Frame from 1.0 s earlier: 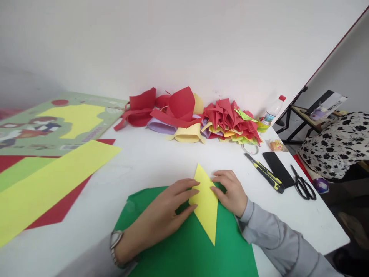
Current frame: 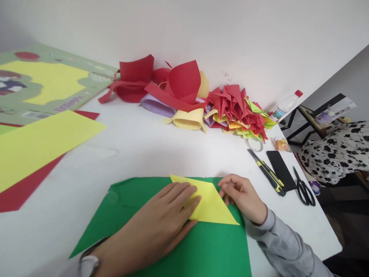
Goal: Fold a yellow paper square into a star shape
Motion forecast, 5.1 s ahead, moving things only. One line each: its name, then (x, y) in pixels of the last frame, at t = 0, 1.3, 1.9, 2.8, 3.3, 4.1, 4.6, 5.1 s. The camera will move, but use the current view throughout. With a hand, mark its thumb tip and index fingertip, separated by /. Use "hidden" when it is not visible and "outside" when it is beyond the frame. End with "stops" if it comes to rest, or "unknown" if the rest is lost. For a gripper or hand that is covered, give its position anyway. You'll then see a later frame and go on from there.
folded yellow origami paper: (206, 202) (205, 200) (202, 199) (198, 202) (200, 198) (206, 199) stops
left hand: (194, 214)/(200, 204) (197, 216)/(202, 194) (175, 194)/(189, 171) (170, 190)/(179, 169) (179, 196)/(183, 174) (183, 216)/(202, 211) (180, 214)/(202, 202) (185, 219)/(204, 205)
right hand: (217, 185)/(217, 190) (210, 201)/(212, 198) (211, 203)/(209, 200) (215, 203)/(207, 182) (213, 202)/(207, 180) (212, 208)/(207, 186) (211, 199)/(211, 200) (214, 187)/(219, 194)

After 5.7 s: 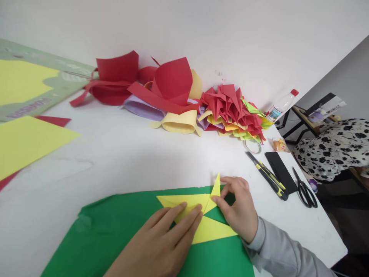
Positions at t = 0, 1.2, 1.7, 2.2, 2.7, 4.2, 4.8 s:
folded yellow origami paper: (204, 212) (204, 212) (199, 217) (189, 233) (174, 235) (202, 220) (204, 218)
left hand: (179, 238)/(202, 222) (186, 235)/(205, 221) (167, 198)/(172, 177) (160, 194)/(170, 171) (160, 184)/(172, 175) (186, 231)/(199, 221) (187, 244)/(201, 234)
right hand: (215, 194)/(219, 182) (216, 196)/(218, 181) (220, 198)/(229, 176) (202, 267)/(195, 244) (190, 272)/(184, 256) (215, 222)/(215, 219) (220, 208)/(226, 197)

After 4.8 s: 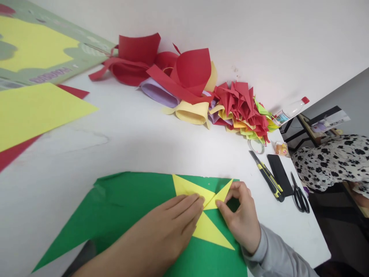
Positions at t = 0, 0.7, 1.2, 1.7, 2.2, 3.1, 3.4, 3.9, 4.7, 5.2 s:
left hand: (187, 228)/(201, 220) (192, 225)/(207, 215) (194, 228)/(207, 216) (204, 225)/(209, 214) (196, 230)/(206, 218) (196, 231)/(204, 219) (207, 228)/(210, 217) (201, 230)/(203, 218) (200, 227)/(211, 215) (202, 224)/(212, 212)
right hand: (220, 200)/(227, 190) (221, 196)/(228, 191) (222, 197)/(227, 196) (223, 197)/(226, 197) (218, 196)/(233, 170) (207, 217)/(210, 198) (208, 220)/(211, 203) (217, 209)/(213, 207) (210, 200)/(220, 180) (214, 200)/(220, 178)

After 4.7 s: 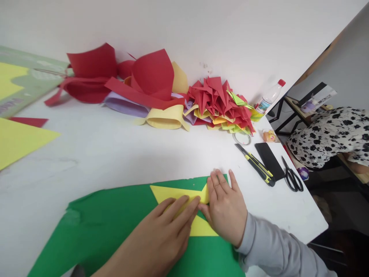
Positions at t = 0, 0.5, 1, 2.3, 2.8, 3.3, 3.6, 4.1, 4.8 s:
folded yellow origami paper: (197, 203) (198, 203) (196, 205) (194, 206) (187, 203) (189, 199) (190, 194) stops
left hand: (190, 227)/(201, 213) (190, 224)/(201, 210) (193, 214)/(199, 207) (192, 207)/(194, 209) (183, 206)/(189, 205) (181, 215)/(187, 215) (184, 215)/(189, 213) (181, 219)/(192, 210) (176, 222)/(192, 208)
right hand: (197, 200)/(207, 179) (202, 199)/(206, 177) (202, 200)/(201, 198) (204, 197)/(204, 200) (194, 218)/(209, 208) (209, 205)/(217, 199) (212, 191)/(219, 180) (205, 206)/(199, 209) (200, 225)/(198, 223)

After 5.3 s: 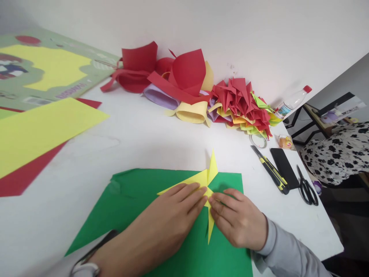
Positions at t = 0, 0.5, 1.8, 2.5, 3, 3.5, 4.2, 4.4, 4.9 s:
folded yellow origami paper: (206, 188) (206, 186) (207, 188) (209, 189) (202, 189) (198, 202) (202, 206) (203, 207) (213, 223)
left hand: (194, 213)/(208, 201) (195, 213)/(206, 203) (209, 215)/(212, 201) (204, 208)/(212, 201) (202, 190)/(201, 169) (217, 207)/(200, 214) (216, 206)/(200, 216) (215, 208)/(198, 221) (207, 214)/(215, 216)
right hand: (214, 216)/(211, 214) (213, 217)/(209, 215) (218, 230)/(213, 225) (224, 202)/(217, 207) (198, 206)/(212, 195) (200, 215)/(212, 210) (213, 212)/(214, 216) (213, 214)/(215, 217) (216, 215)/(216, 219)

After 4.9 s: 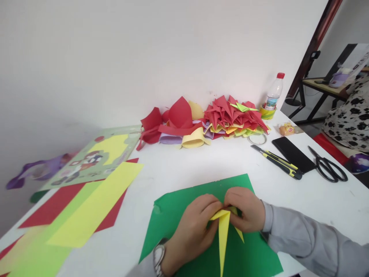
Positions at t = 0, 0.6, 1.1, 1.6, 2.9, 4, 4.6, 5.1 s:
folded yellow origami paper: (225, 218) (226, 219) (229, 220) (232, 209) (216, 204) (217, 210) stops
left hand: (218, 212)/(226, 212) (216, 213)/(226, 212) (216, 214)/(225, 215) (222, 203)/(228, 203) (222, 201)/(221, 206) (223, 207)/(224, 214) stops
right hand: (226, 211)/(227, 215) (227, 211)/(227, 216) (227, 211)/(229, 217) (230, 200)/(231, 204) (228, 199)/(229, 204) (228, 207)/(227, 210) (227, 206)/(225, 209) (228, 205)/(224, 208)

